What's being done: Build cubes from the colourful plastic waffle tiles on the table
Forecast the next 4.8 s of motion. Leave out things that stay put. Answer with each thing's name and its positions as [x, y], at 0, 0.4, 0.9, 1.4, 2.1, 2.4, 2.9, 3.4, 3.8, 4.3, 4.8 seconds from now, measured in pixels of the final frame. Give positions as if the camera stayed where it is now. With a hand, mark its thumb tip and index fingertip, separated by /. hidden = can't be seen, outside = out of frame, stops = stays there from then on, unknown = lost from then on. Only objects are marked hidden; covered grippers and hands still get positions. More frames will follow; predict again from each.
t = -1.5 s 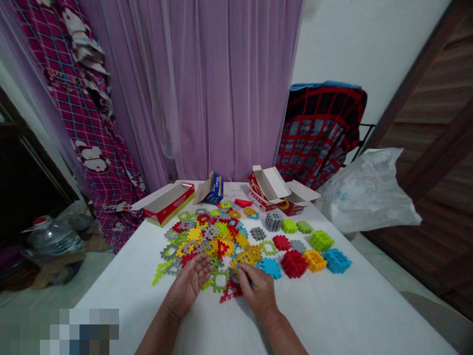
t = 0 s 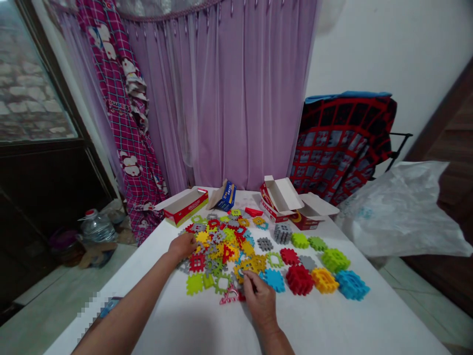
grey open-frame waffle tile: hidden [232, 254] [245, 263] [238, 260] [242, 266] [239, 268] [297, 240] [288, 228] stops
left hand: [195, 246]/[195, 246] [232, 253]/[229, 251] [237, 259]/[236, 256] [235, 252]/[233, 253] [241, 262]/[239, 265] [239, 257]/[237, 263] [200, 249]/[200, 243] [187, 252]/[186, 246] stops
right hand: [247, 278]/[242, 274] [247, 274]/[244, 265] [252, 266]/[252, 264] [247, 270]/[246, 266] [245, 273]/[246, 259] [241, 278]/[244, 258] [286, 241]/[295, 233] [283, 230]/[292, 226] stops

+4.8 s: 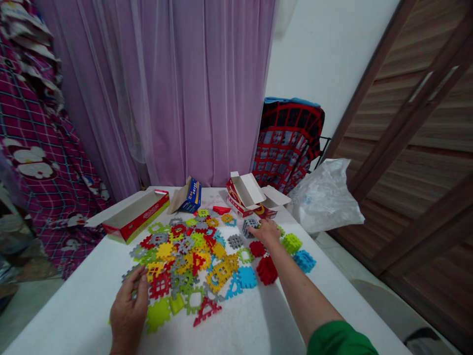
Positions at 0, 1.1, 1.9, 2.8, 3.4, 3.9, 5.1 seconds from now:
solid grey waffle tile: hidden hidden hidden [201, 224] [238, 222] [212, 271] [275, 242]
left hand: [145, 278]/[145, 268] [145, 277]/[145, 267] [147, 278]/[146, 267] [144, 276]/[144, 267] [148, 276]/[148, 266] [205, 279]/[204, 283] [191, 298]/[191, 287]
right hand: [249, 227]/[258, 222] [249, 226]/[259, 221] [254, 230]/[260, 223] [204, 230]/[203, 229] [240, 218]/[239, 217] [216, 266]/[216, 264] [277, 246]/[282, 240]

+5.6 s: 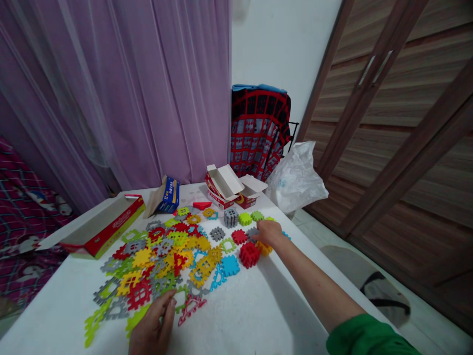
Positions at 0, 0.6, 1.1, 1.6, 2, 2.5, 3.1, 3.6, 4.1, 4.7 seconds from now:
grey waffle tile with cut-outs: hidden hidden hidden hidden hidden hidden [162, 248] [162, 250] [167, 247] [196, 243]
left hand: [173, 305]/[175, 293] [172, 303]/[175, 292] [173, 303]/[175, 292] [173, 303]/[175, 292] [174, 302]/[176, 292] [173, 303]/[176, 292] [168, 297]/[173, 287] [153, 289]/[158, 283] unknown
right hand: [254, 236]/[258, 230] [260, 231]/[250, 229] [257, 232]/[249, 231] [256, 233]/[253, 230] [254, 233]/[252, 230] [255, 233]/[253, 230] [232, 225]/[233, 224] [165, 257]/[169, 241] [176, 254]/[177, 239] [202, 250]/[205, 241]

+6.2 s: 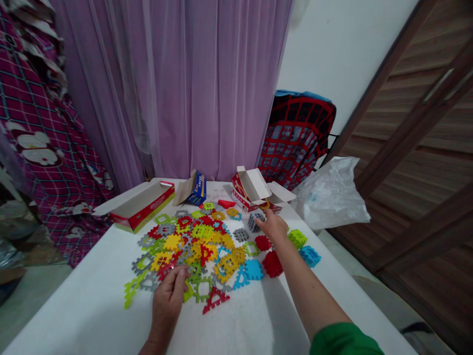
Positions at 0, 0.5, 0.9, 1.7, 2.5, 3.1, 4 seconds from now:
yellow window waffle tile: hidden hidden [225, 271] [230, 262] [226, 283] [225, 292] [247, 267]
left hand: [185, 272]/[188, 271] [182, 271]/[186, 270] [190, 276]/[192, 273] [230, 269]/[228, 260] [223, 272]/[221, 276] [230, 272]/[226, 278] [233, 261]/[237, 254]
right hand: [257, 218]/[264, 213] [242, 241]/[238, 242] [238, 291]/[231, 291] [247, 283]/[241, 284] [242, 290]/[240, 269] [229, 304]/[229, 280] [250, 284]/[253, 268]

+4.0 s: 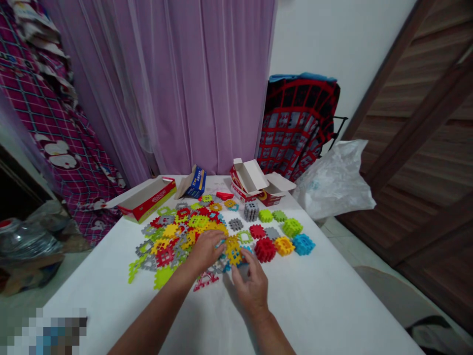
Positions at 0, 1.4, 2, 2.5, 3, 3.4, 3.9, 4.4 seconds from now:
yellow window waffle tile: [233, 250] [227, 231] [223, 214] stops
yellow waffle tile with cut-outs: hidden hidden hidden hidden [208, 250] [203, 246] [209, 236] [217, 240]
left hand: [223, 246]/[229, 240] [217, 238]/[217, 226] [215, 237]/[217, 228] [216, 238]/[217, 228] [177, 235]/[178, 227] [155, 244]/[153, 238] [162, 243]/[164, 237] [161, 243]/[163, 237]
right hand: [236, 266]/[240, 251] [229, 239]/[233, 230] [222, 218]/[229, 215] [237, 222]/[236, 224] [235, 246]/[232, 249] [199, 254]/[204, 243] [214, 244]/[211, 245] [224, 241]/[223, 236]

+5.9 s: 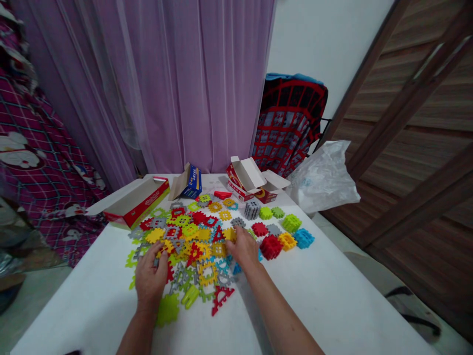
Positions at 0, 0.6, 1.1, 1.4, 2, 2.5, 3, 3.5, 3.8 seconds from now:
yellow waffle tile with cut-outs: [229, 234] [234, 230] [236, 231] [225, 216] stops
solid yellow waffle tile: [204, 235] [204, 235] [204, 235] [204, 235] [203, 236] [216, 233] [216, 255] [211, 261] [211, 261]
yellow perforated waffle tile: hidden hidden hidden hidden hidden [221, 249] [221, 249] [221, 249] [222, 238]
right hand: [230, 240]/[234, 228] [236, 238]/[240, 224] [237, 241]/[239, 227] [225, 231]/[223, 225] [207, 242]/[204, 231] [222, 228]/[218, 228] [232, 243]/[226, 243] [225, 253]/[225, 249] [230, 236]/[229, 237]

